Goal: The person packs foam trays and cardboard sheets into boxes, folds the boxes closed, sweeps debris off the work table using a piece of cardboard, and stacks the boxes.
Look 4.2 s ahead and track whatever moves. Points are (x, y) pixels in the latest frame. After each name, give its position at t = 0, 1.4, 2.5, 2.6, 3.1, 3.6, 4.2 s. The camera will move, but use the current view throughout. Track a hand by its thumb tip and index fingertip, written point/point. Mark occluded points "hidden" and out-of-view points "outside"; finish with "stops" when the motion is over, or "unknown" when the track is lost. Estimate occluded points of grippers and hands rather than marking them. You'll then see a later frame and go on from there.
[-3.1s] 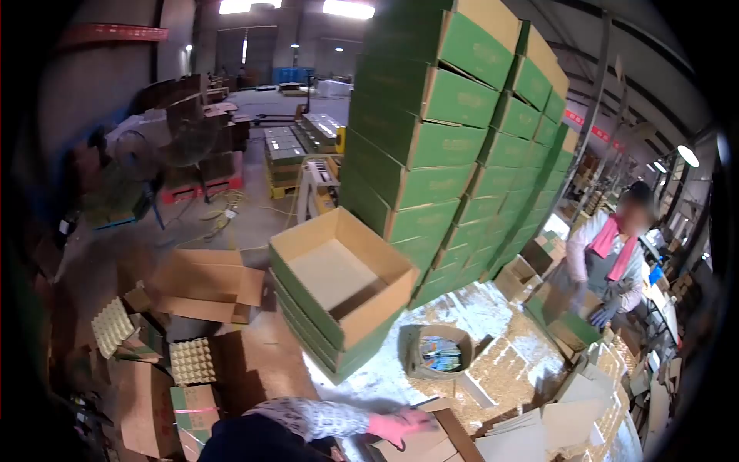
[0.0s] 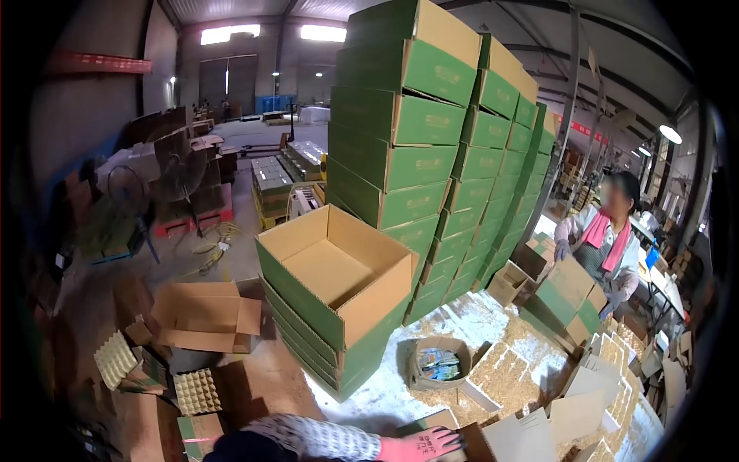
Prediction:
green cardboard box: (436, 437) outside outside outside outside outside (459, 454)
cardboard sheet: hidden (536, 452) (521, 439) (518, 443) (554, 429) outside hidden
left hand: outside/(461, 442) (449, 432)/(454, 424) (436, 361)/(436, 350) (430, 360)/(429, 351) (460, 405)/(463, 397) (422, 443)/(434, 421) (416, 440)/(408, 436)
right hand: outside outside (511, 461)/(540, 441) (515, 461)/(541, 441) (540, 461)/(553, 449) outside outside

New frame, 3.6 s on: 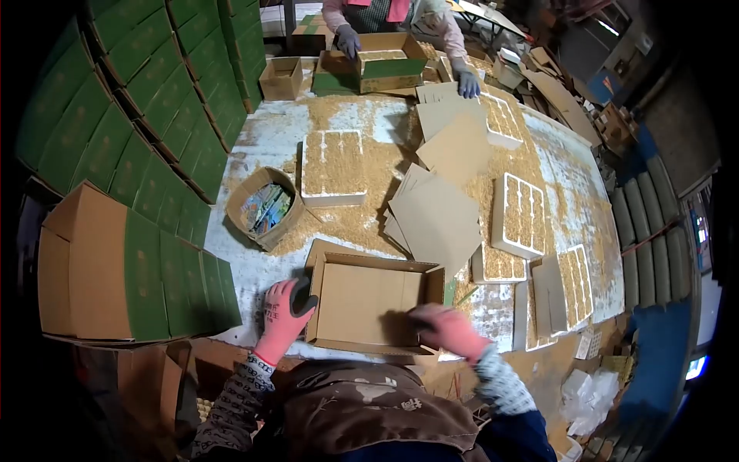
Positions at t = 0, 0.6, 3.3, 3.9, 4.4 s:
green cardboard box: (373, 304) (368, 278) (74, 247) stops
green cardboard box: hidden hidden (318, 297) (384, 300) (387, 303)
foam tray filled with husks: (521, 215) (521, 215) (521, 215) (521, 215) (525, 200)
left hand: (318, 308)/(303, 278) (304, 318)/(305, 306) (372, 320)/(338, 266) (314, 275)/(312, 256) (334, 282)/(333, 274)
right hand: (423, 327)/(419, 306) (408, 290)/(408, 275) (471, 240)/(502, 209) (426, 351)/(442, 320) (527, 213)/(534, 243)

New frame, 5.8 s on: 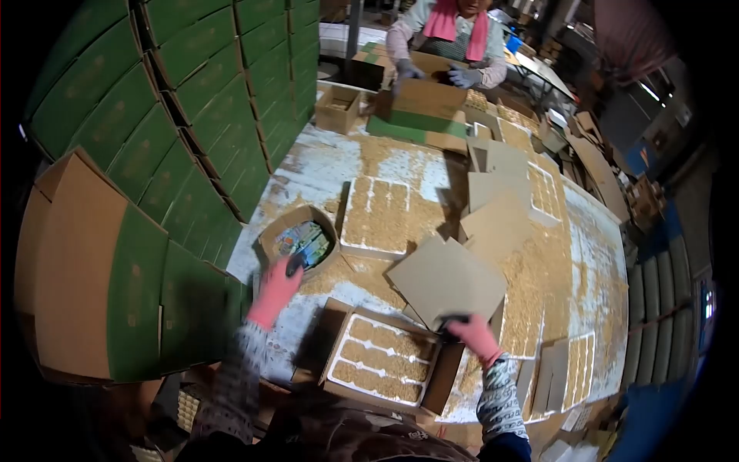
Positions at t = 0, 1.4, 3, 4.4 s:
green cardboard box: (387, 364) (386, 363) (61, 216) (61, 216)
green cardboard box: hidden hidden (396, 378) (428, 396)
left hand: (301, 270)/(291, 257) (354, 375)/(367, 347) (342, 415)/(347, 383) (391, 424)/(398, 402)
right hand: (447, 320)/(448, 320) (415, 362)/(429, 351) (386, 403)/(391, 386) (508, 366)/(526, 357)

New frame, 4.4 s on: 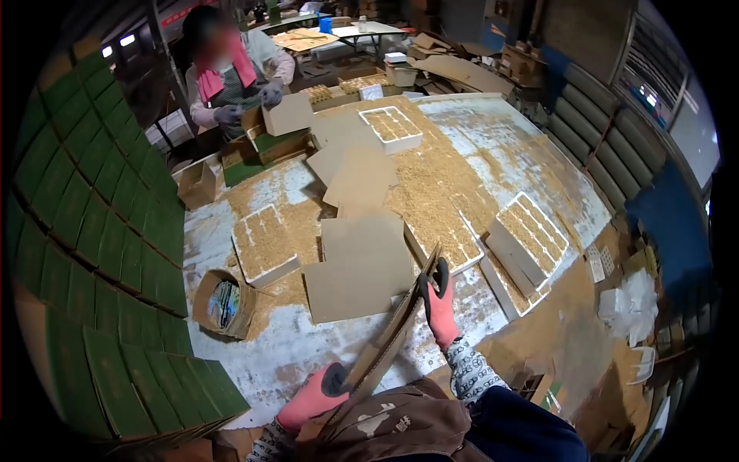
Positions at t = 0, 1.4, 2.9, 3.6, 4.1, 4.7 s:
green cardboard box: (375, 352) (339, 349) (363, 351) (365, 357) (365, 357) (351, 347)
foam tray filled with husks: (531, 234) (531, 234) (365, 348) (372, 361) (372, 361) hidden
cardboard sheet: (358, 283) (358, 283) (358, 283) (330, 272) (330, 312) hidden
left hand: (351, 394)/(345, 371) (283, 353)/(268, 334) (304, 360)/(294, 343) (219, 313)/(208, 311) (304, 358)/(303, 347) (336, 382)/(326, 357)
right hand: (423, 281)/(443, 261) (422, 351)/(420, 327) (402, 346)/(403, 311) (332, 259)/(316, 236) (368, 332)/(348, 324) (390, 323)/(388, 309)

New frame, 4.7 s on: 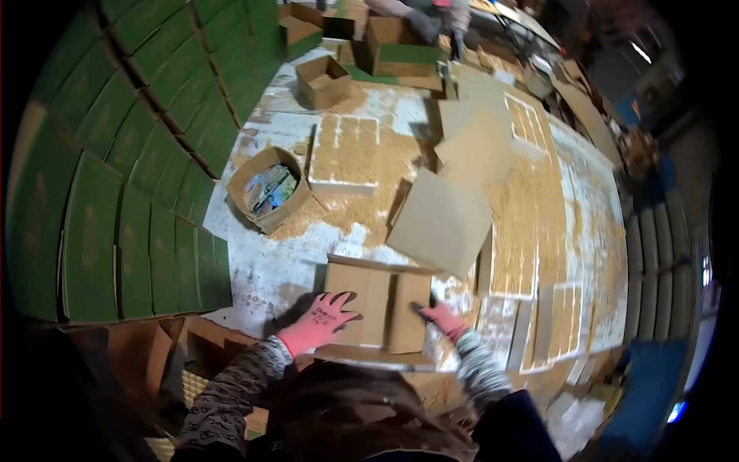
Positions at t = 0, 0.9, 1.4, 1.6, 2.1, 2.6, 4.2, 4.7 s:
bundle of flattened green boxes: (443, 454) (443, 454) (443, 454) (443, 454) (443, 454) (443, 454) (445, 450) (451, 441)

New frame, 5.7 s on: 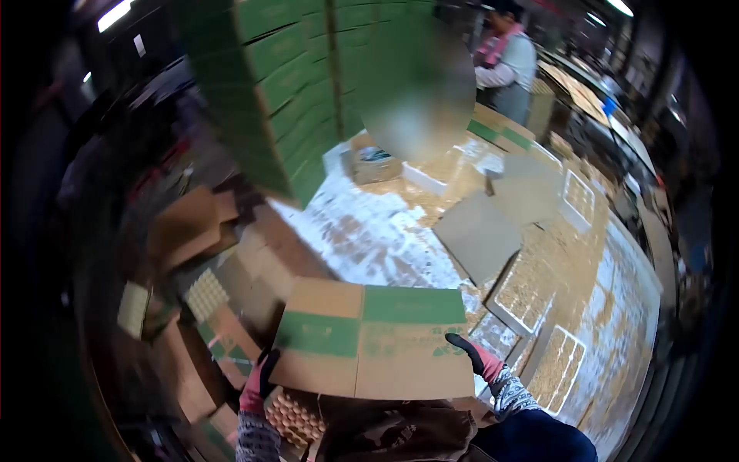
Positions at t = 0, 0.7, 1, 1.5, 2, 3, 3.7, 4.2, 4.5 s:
bundle of flattened green boxes: (372, 341) (405, 249) (467, 274) (467, 274) (467, 274) (467, 274) hidden hidden hidden
green cardboard box: hidden hidden (435, 255) (412, 215) (413, 235) (392, 238) (405, 247) stops
foam tray filled with husks: (557, 370) (557, 370) (557, 370) (557, 370) (557, 370) (549, 377) (431, 223) (408, 235) (406, 263)
left hand: (272, 366)/(277, 352) (326, 247)/(350, 206) (326, 223)/(353, 221) (381, 213)/(393, 206) (380, 214)/(391, 190) (369, 194)/(373, 182) (386, 186)/(393, 186) (370, 189)/(376, 182) (370, 156)/(368, 148)
right hand: (451, 338)/(438, 341) (444, 309)/(456, 312) (491, 226)/(521, 240) (406, 221)/(419, 194) (469, 148)/(489, 137) (541, 400)/(543, 417) (448, 258)/(456, 238) (432, 254)/(456, 244) (429, 275)/(457, 258)

